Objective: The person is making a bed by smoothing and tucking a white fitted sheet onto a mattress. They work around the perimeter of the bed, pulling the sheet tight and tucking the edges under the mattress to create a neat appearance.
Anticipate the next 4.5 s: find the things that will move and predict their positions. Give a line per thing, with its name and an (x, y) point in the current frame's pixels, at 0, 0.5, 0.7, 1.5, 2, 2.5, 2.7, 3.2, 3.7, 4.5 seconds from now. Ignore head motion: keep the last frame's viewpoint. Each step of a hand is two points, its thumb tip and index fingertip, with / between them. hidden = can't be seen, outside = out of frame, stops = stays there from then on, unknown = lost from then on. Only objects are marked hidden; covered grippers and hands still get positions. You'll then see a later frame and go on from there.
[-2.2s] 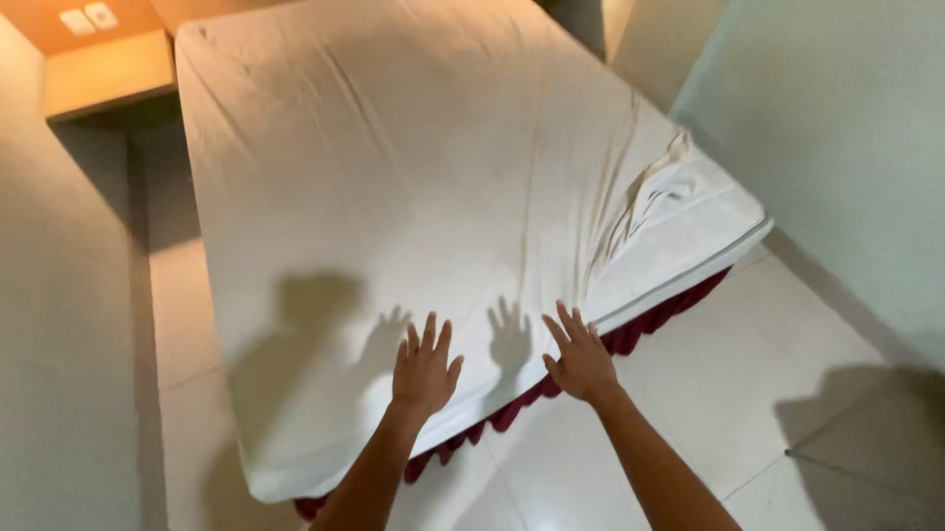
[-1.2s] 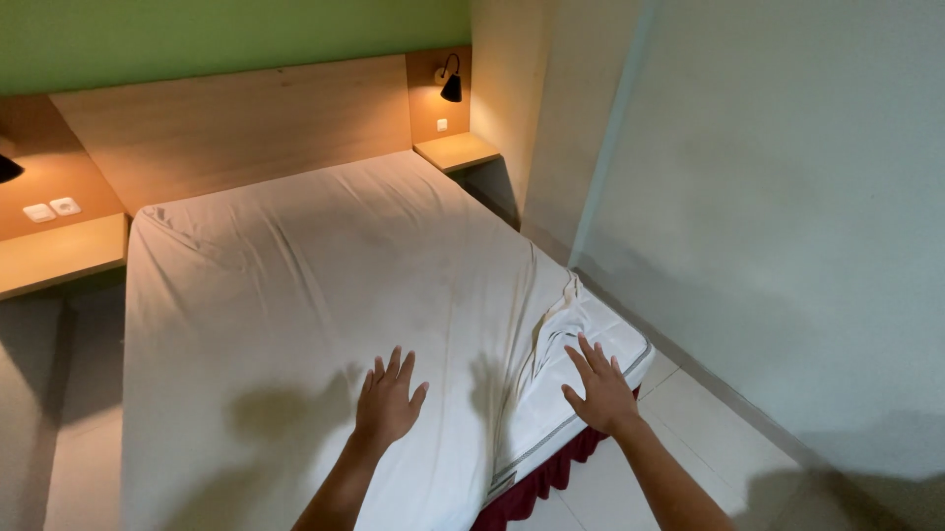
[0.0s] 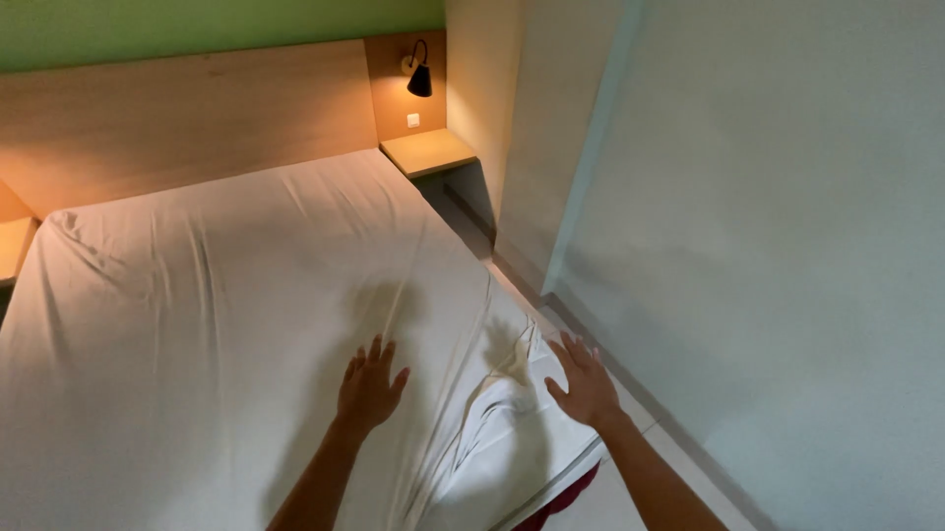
white fitted sheet: (263, 310) (263, 310) (263, 310) (263, 310) (263, 310) (263, 310) (263, 310) (338, 352) (330, 346) (342, 371)
left hand: (406, 370)/(390, 340) (427, 350)/(404, 329) (428, 334)/(405, 316) (432, 309)/(408, 300) (452, 321)/(431, 319) (467, 327)/(447, 323) (464, 312)/(440, 302) (467, 303)/(443, 296) (480, 306)/(455, 298) (510, 331)/(501, 330)
right hand: (548, 381)/(553, 341) (566, 338)/(567, 303) (563, 315)/(564, 281) (521, 261)/(510, 236) (501, 276)/(485, 259) (487, 297)/(475, 283) (481, 297)/(470, 282) (478, 297)/(469, 280) (491, 297)/(480, 288) (510, 328)/(498, 317)

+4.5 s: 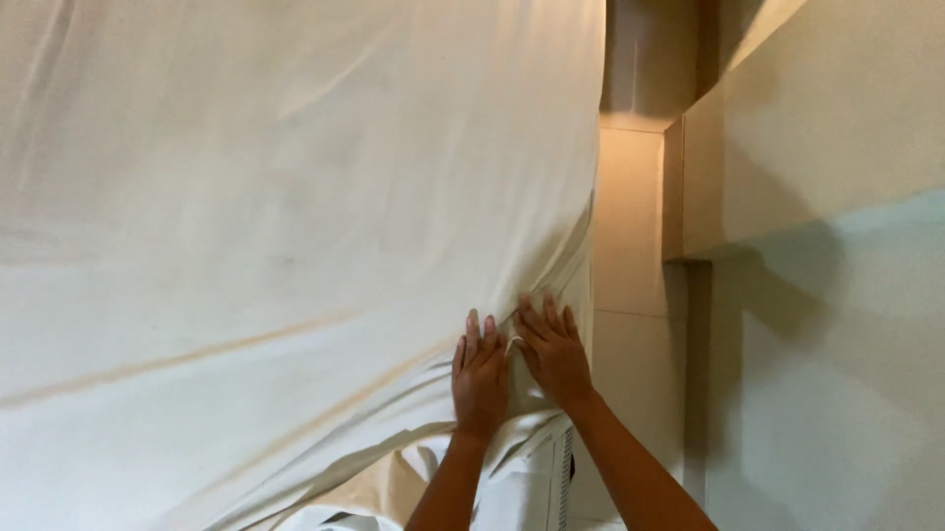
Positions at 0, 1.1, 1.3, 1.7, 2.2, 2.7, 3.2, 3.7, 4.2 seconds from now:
white fitted sheet: (288, 207) (298, 198) (297, 199) (311, 206) (303, 210) (272, 231) (265, 253) (245, 280) (256, 285)
left hand: (508, 353)/(503, 335) (499, 423)/(516, 383) (512, 443)/(527, 406) (539, 467)/(551, 426) (482, 450)/(492, 407) (518, 483)/(523, 451) (474, 472)/(468, 433) (480, 484)/(474, 445) outside/(448, 469)
right hand: (518, 342)/(514, 312) (535, 437)/(544, 369) (533, 402)/(543, 358) (573, 404)/(566, 371) (559, 417)/(571, 370) (524, 448)/(508, 417) (515, 458)/(512, 418) (519, 461)/(516, 419) (488, 479)/(454, 439)

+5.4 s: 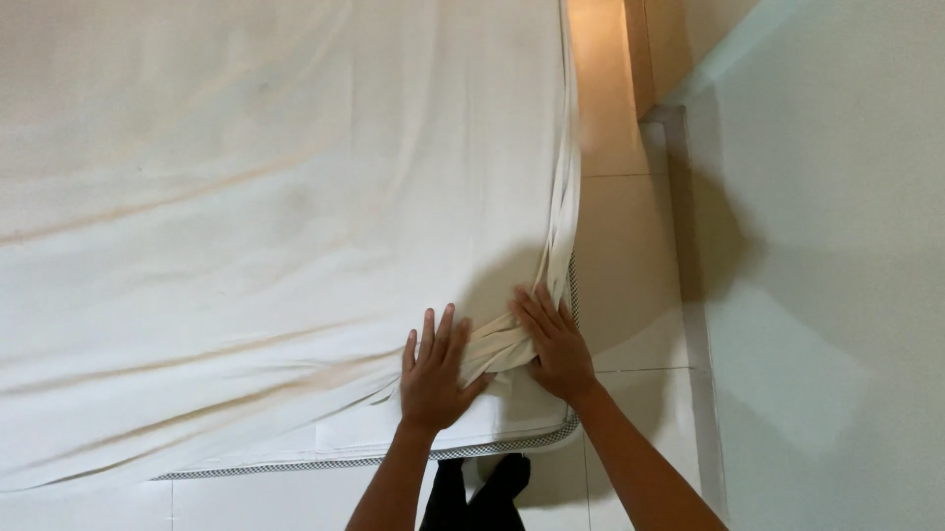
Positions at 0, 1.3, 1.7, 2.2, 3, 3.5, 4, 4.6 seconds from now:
white fitted sheet: (281, 184) (292, 191) (238, 163) (192, 164) (136, 222) (119, 206) (127, 188) (90, 229)
left hand: (492, 373)/(464, 318) (498, 371)/(473, 319) (496, 361)/(469, 308) (488, 352)/(457, 295) (436, 375)/(426, 324) (364, 339)/(369, 309) (345, 290)/(342, 265) (342, 335)/(343, 310)
right hand: (524, 347)/(513, 299) (520, 343)/(523, 297) (539, 340)/(525, 289) (538, 319)/(527, 278) (465, 364)/(454, 322) (467, 361)/(458, 324) (463, 360)/(457, 322) (402, 377)/(401, 327)

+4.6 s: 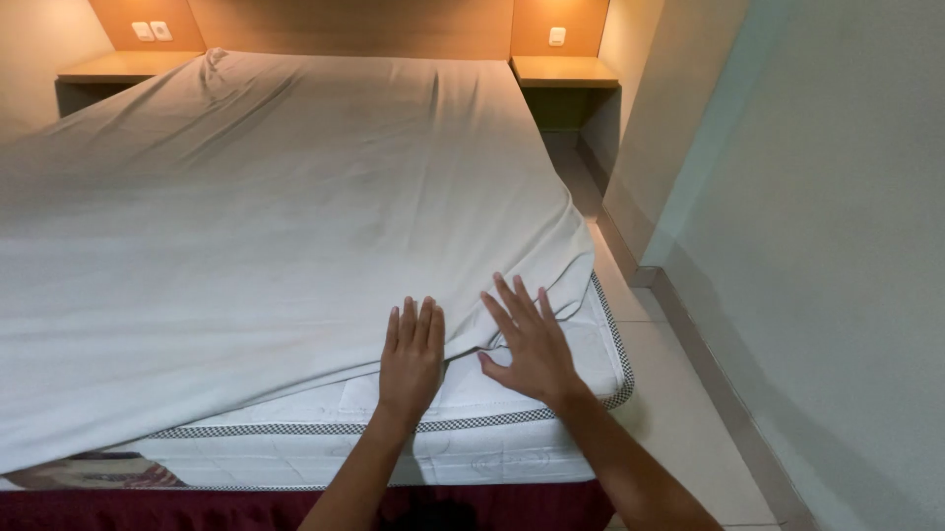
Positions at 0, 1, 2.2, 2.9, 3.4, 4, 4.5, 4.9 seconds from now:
white fitted sheet: (307, 204) (307, 205) (293, 222) (309, 217) (321, 221) (342, 224) (339, 223) (334, 230)
left hand: (426, 338)/(433, 305) (361, 331)/(377, 289) (449, 364)/(461, 320) (446, 381)/(468, 340) (459, 382)/(476, 341) (509, 352)/(519, 325) (513, 376)/(541, 336) (508, 375)/(541, 348)
right hand: (481, 356)/(485, 291) (481, 346)/(454, 297) (497, 375)/(463, 334) (496, 335)/(490, 292) (556, 364)/(525, 334) (550, 367)/(533, 329) (536, 339)/(532, 288) (590, 362)/(565, 332)

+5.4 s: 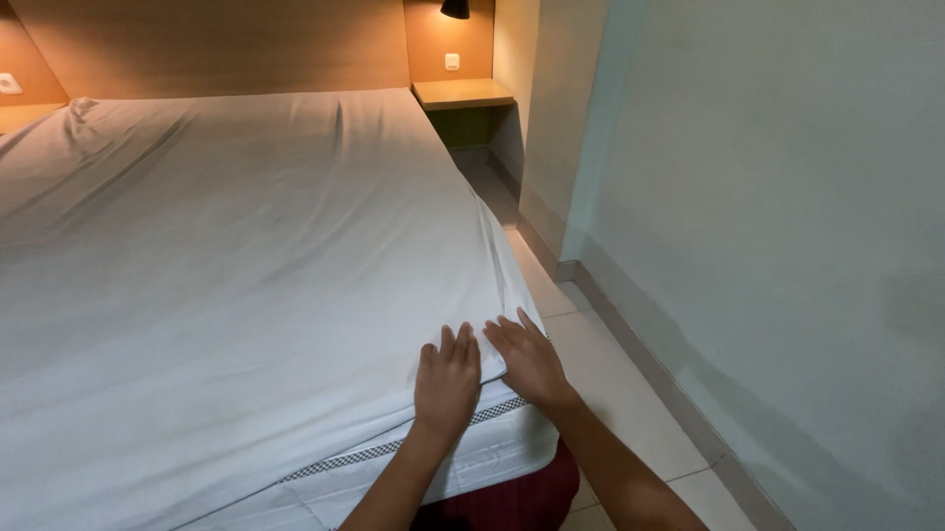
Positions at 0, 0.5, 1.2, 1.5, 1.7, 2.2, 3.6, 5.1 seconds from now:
white fitted sheet: (239, 265) (251, 261) (272, 258) (272, 257) (274, 258) (278, 261) (234, 268) (206, 275)
left hand: (464, 364)/(467, 336) (486, 359)/(490, 322) (487, 383)/(505, 338) (481, 372)/(501, 342) (486, 367)/(502, 343) (482, 379)/(499, 344) (374, 412)/(382, 374) (361, 457)/(336, 404)
right hand: (511, 358)/(486, 330) (497, 360)/(506, 300) (496, 321)/(484, 291) (540, 335)/(514, 311) (552, 351)/(517, 319) (545, 371)/(529, 300) (536, 353)/(511, 318) (435, 407)/(393, 366)

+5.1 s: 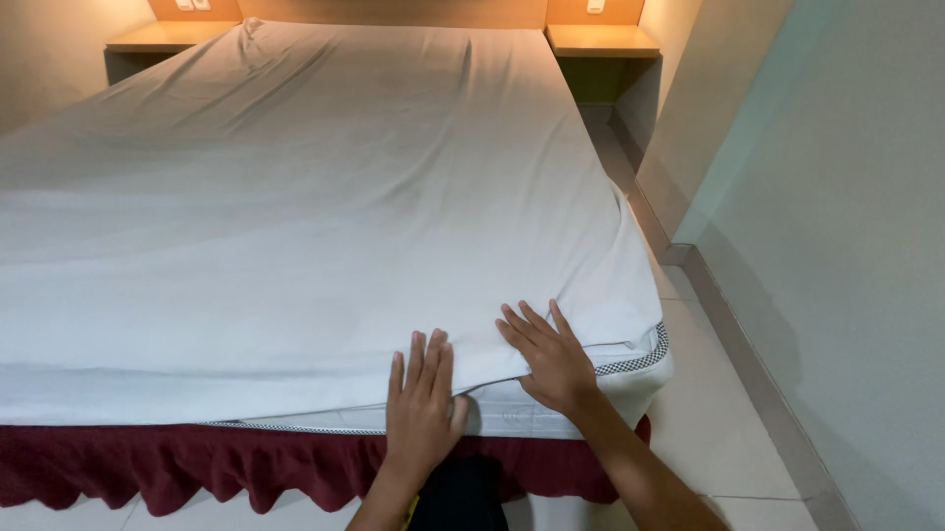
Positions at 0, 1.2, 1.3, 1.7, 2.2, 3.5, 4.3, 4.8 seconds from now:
white fitted sheet: (347, 199) (357, 201) (358, 202) (360, 201) (375, 209) (406, 207) (417, 211) (420, 220)
left hand: (457, 398)/(443, 344) (496, 396)/(516, 356) (511, 389)/(525, 349) (523, 391)/(536, 358) (550, 390)/(550, 352) (599, 365)/(615, 333) (633, 396)/(661, 361) (639, 423)/(667, 389)
right hand: (533, 369)/(500, 320) (558, 365)/(531, 329) (559, 372)/(530, 333) (556, 355)/(547, 316) (630, 348)/(604, 303) (669, 359)/(641, 306) (678, 368)/(700, 320) (677, 395)/(700, 354)

